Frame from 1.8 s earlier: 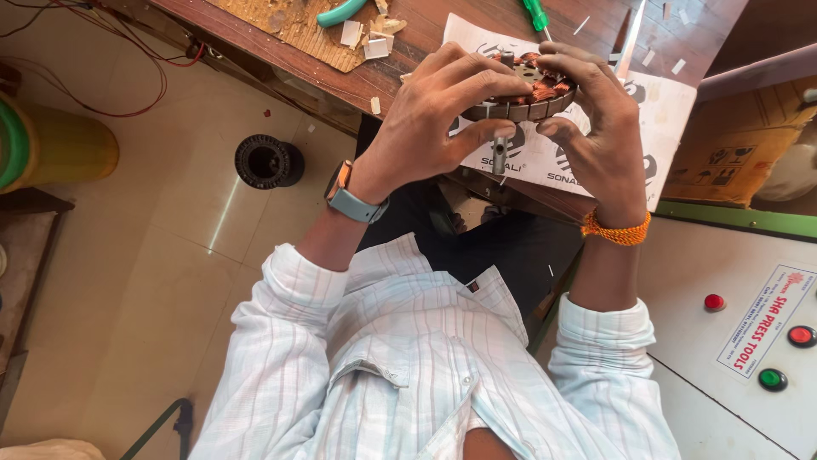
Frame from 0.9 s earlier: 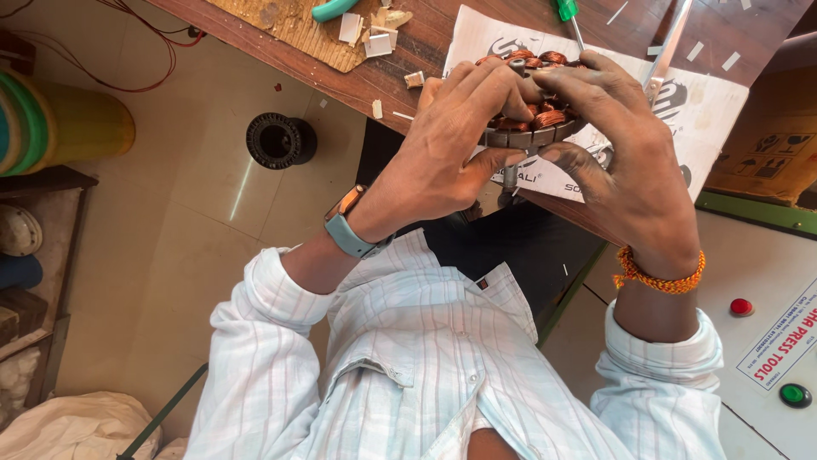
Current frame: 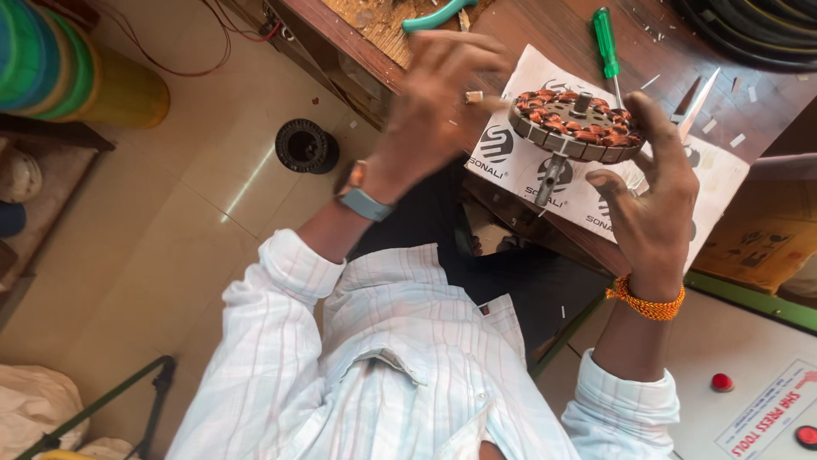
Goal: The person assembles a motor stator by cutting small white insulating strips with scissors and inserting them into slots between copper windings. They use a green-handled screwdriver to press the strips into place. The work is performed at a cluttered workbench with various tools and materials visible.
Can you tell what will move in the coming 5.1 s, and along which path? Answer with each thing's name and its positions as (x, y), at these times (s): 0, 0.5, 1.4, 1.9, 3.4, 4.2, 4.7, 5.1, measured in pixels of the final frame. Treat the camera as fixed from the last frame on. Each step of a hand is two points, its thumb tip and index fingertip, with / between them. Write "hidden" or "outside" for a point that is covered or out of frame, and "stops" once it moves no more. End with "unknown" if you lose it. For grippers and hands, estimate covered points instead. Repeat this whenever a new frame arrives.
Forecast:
motor stator with copper windings: (576, 125) (589, 145) stops
steel scissors: (686, 121) (686, 121) (708, 158) (684, 276) (569, 295) (560, 299) (706, 340) (694, 333)
small white insulating paper piece: (450, 80) (441, 97) (404, 116) (418, 128) (585, 256) (576, 262) (584, 254) (587, 296)
left hand: (514, 111)/(505, 63) (447, 146)/(432, 101) (409, 114)/(404, 105) (413, 124)/(418, 117) (587, 245)/(584, 243) (580, 251)/(575, 251) (586, 248)/(597, 244) (585, 302)/(591, 289)
right hand: (576, 175)/(635, 102) (703, 226)/(734, 210) (660, 202)/(709, 189) (646, 323)/(691, 290) (529, 356)/(521, 307) (514, 358)/(516, 309) (607, 362)/(604, 308) (592, 304)/(613, 288)

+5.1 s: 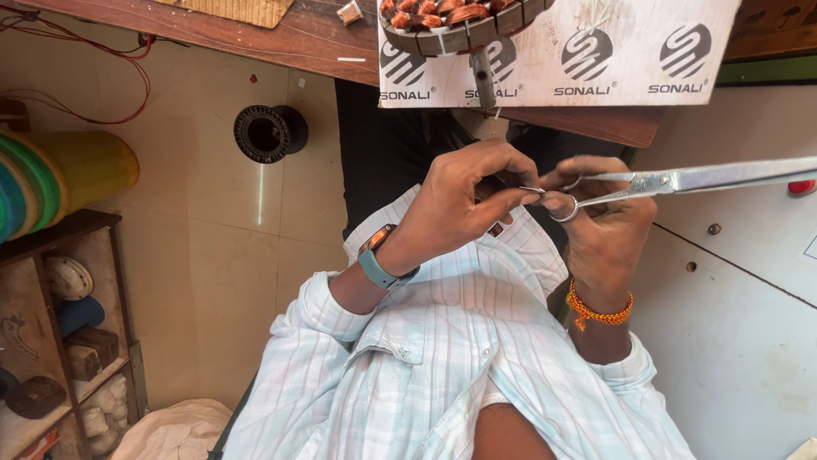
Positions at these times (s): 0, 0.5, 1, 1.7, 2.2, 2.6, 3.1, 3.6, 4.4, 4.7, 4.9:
steel scissors: (657, 184) (625, 181) (629, 195) (657, 153) (529, 213) (535, 204) (539, 198) (537, 194) (534, 196) (700, 173) (728, 185)
small white insulating paper piece: (531, 190) (517, 193) (529, 183) (547, 167) (523, 144) (528, 143) (532, 139) (530, 134) (514, 123) (530, 118) (571, 165)
left hand: (533, 197)/(534, 180) (517, 200)/(523, 192) (510, 194)/(535, 184) (540, 171)/(545, 157) (522, 134)/(524, 124) (521, 135)/(520, 129) (522, 131)/(524, 126) (526, 126)/(526, 121) (506, 111)/(510, 110) (517, 121)/(516, 113) (558, 170)/(552, 164)
right hand: (544, 194)/(567, 164) (527, 200)/(542, 183) (531, 178)/(555, 168) (546, 192)/(556, 159) (519, 303)/(488, 241) (523, 295)/(495, 235) (527, 297)/(497, 230) (520, 289)/(499, 229) (520, 278)/(508, 248) (613, 226)/(600, 164) (597, 194)/(631, 147)

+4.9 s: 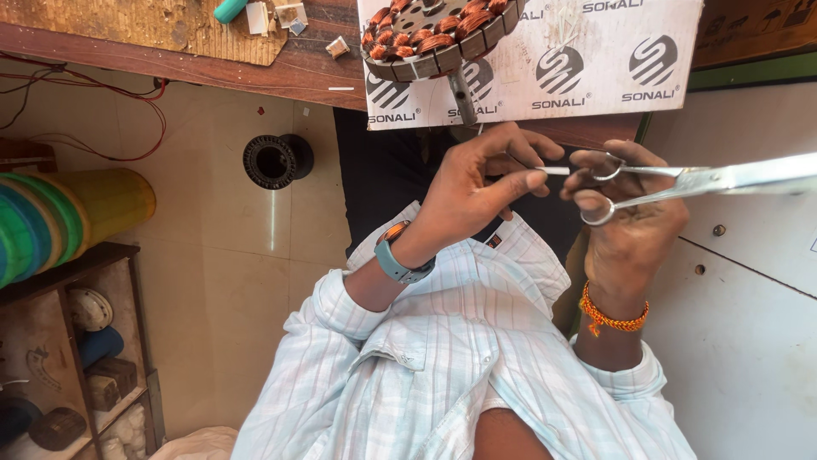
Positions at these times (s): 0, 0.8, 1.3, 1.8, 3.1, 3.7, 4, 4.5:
steel scissors: (696, 181) (612, 168) (541, 216) (534, 220) outside outside stops
small white insulating paper piece: (553, 170) (542, 147) (521, 146) (513, 148) (448, 155) (472, 153) stops
left hand: (541, 175)/(536, 169) (526, 148)/(535, 134) (513, 142)/(516, 137) (505, 142)/(507, 137) (435, 153)/(444, 147) (462, 157)/(463, 153) (467, 164)/(475, 156) (472, 153)/(470, 154)
right hand: (580, 197)/(612, 149) (545, 238)/(546, 193) (536, 289)/(530, 251) (543, 281)/(532, 266) (643, 35)/outside (476, 157)/(482, 140) (486, 164)/(490, 159) (481, 152)/(494, 141)

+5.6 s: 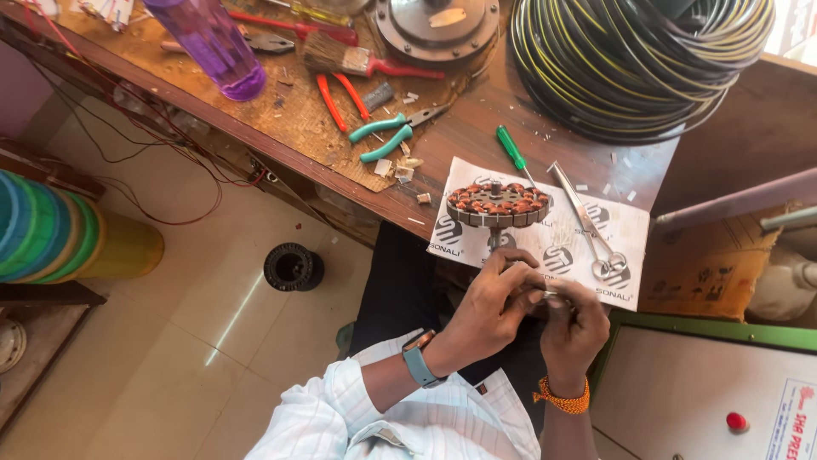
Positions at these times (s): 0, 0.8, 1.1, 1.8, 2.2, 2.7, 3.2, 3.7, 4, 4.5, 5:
small white insulating paper piece: (546, 294) (532, 299) (539, 315) (532, 298) (536, 286) (531, 277) (536, 271) (523, 284) (526, 308) (548, 313) (569, 319)
left hand: (541, 296)/(540, 283) (519, 298)/(529, 290) (535, 315)/(535, 305) (524, 299)/(522, 291) (524, 291)/(527, 283) (523, 281)/(526, 269) (525, 274)/(526, 265) (514, 298)/(521, 278) (517, 317)/(524, 300) (515, 291)/(514, 287) (513, 284)/(536, 243)
right hand: (555, 286)/(561, 280) (538, 303)/(545, 292) (539, 314)/(551, 309) (534, 298)/(545, 295) (541, 289)/(547, 278) (539, 282)/(543, 271) (537, 277)/(546, 265) (529, 285)/(527, 286) (537, 305)/(534, 310) (522, 290)/(514, 293) (572, 321)/(570, 314)

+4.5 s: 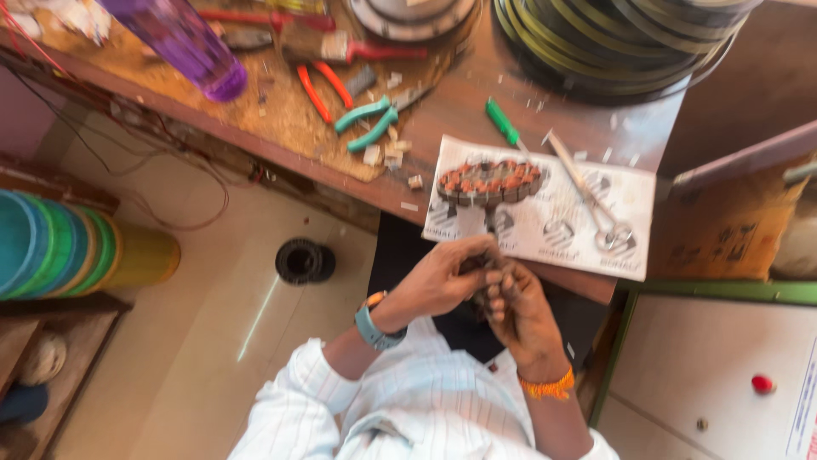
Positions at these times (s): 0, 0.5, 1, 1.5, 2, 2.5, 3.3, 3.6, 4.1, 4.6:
motor stator with copper windings: (489, 183) (489, 183) (490, 185) (491, 198) (491, 193) (486, 195) (488, 202) (502, 200) (519, 198) (524, 197)
small white insulating paper piece: (536, 294) (558, 298) (574, 274) (529, 200) (517, 205) (509, 201) (513, 210) (526, 212) (534, 209) (535, 207)
left hand: (502, 274)/(500, 270) (499, 267)/(519, 224) (504, 200)/(497, 139) (512, 219)/(505, 139) (504, 211)/(512, 161) (506, 211)/(513, 178) (503, 214)/(507, 188) (515, 217)/(516, 188) (527, 215)/(516, 196) (528, 213)/(514, 195)
right hand: (509, 271)/(501, 275) (561, 300)/(558, 293) (575, 269)/(586, 271) (534, 195)/(543, 194) (526, 201)/(530, 203) (521, 199)/(521, 199) (519, 209)/(528, 213) (531, 209)/(540, 213) (543, 212)/(542, 208) (551, 211)/(542, 211)

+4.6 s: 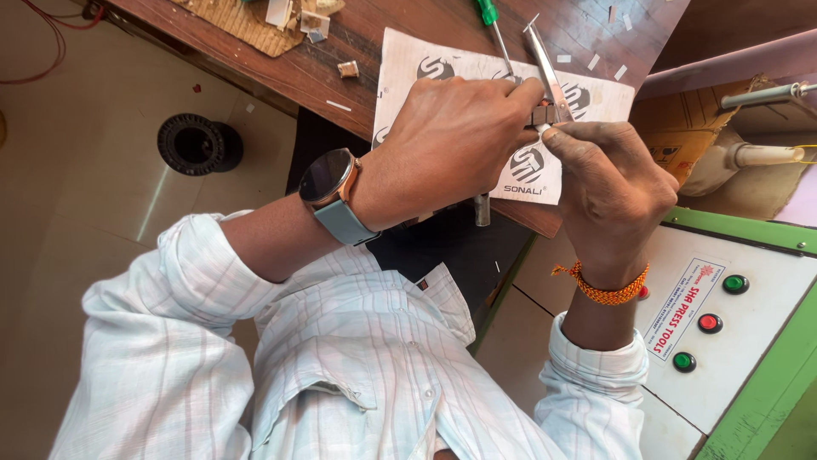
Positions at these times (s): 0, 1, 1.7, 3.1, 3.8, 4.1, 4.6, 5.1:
motor stator with copper windings: (539, 115) (539, 106) (535, 110) (512, 94) (496, 117) (486, 108) (489, 104) (491, 102)
small white insulating paper piece: (543, 129) (542, 123) (533, 131) hidden (497, 139) (481, 135) (489, 131) (490, 130)
left hand: (528, 136)/(515, 107) (527, 132)/(510, 108) (497, 129)/(495, 109) (511, 117)/(488, 89) (482, 120)/(513, 90) (479, 156)/(503, 79) (486, 143)/(491, 79) (489, 133)/(485, 80)
right hand: (559, 137)/(553, 137) (554, 135)/(550, 125) (544, 128)/(539, 123) (542, 111)/(538, 99) (499, 135)/(532, 81) (482, 150)/(522, 82) (483, 141)/(517, 85) (491, 134)/(513, 81)

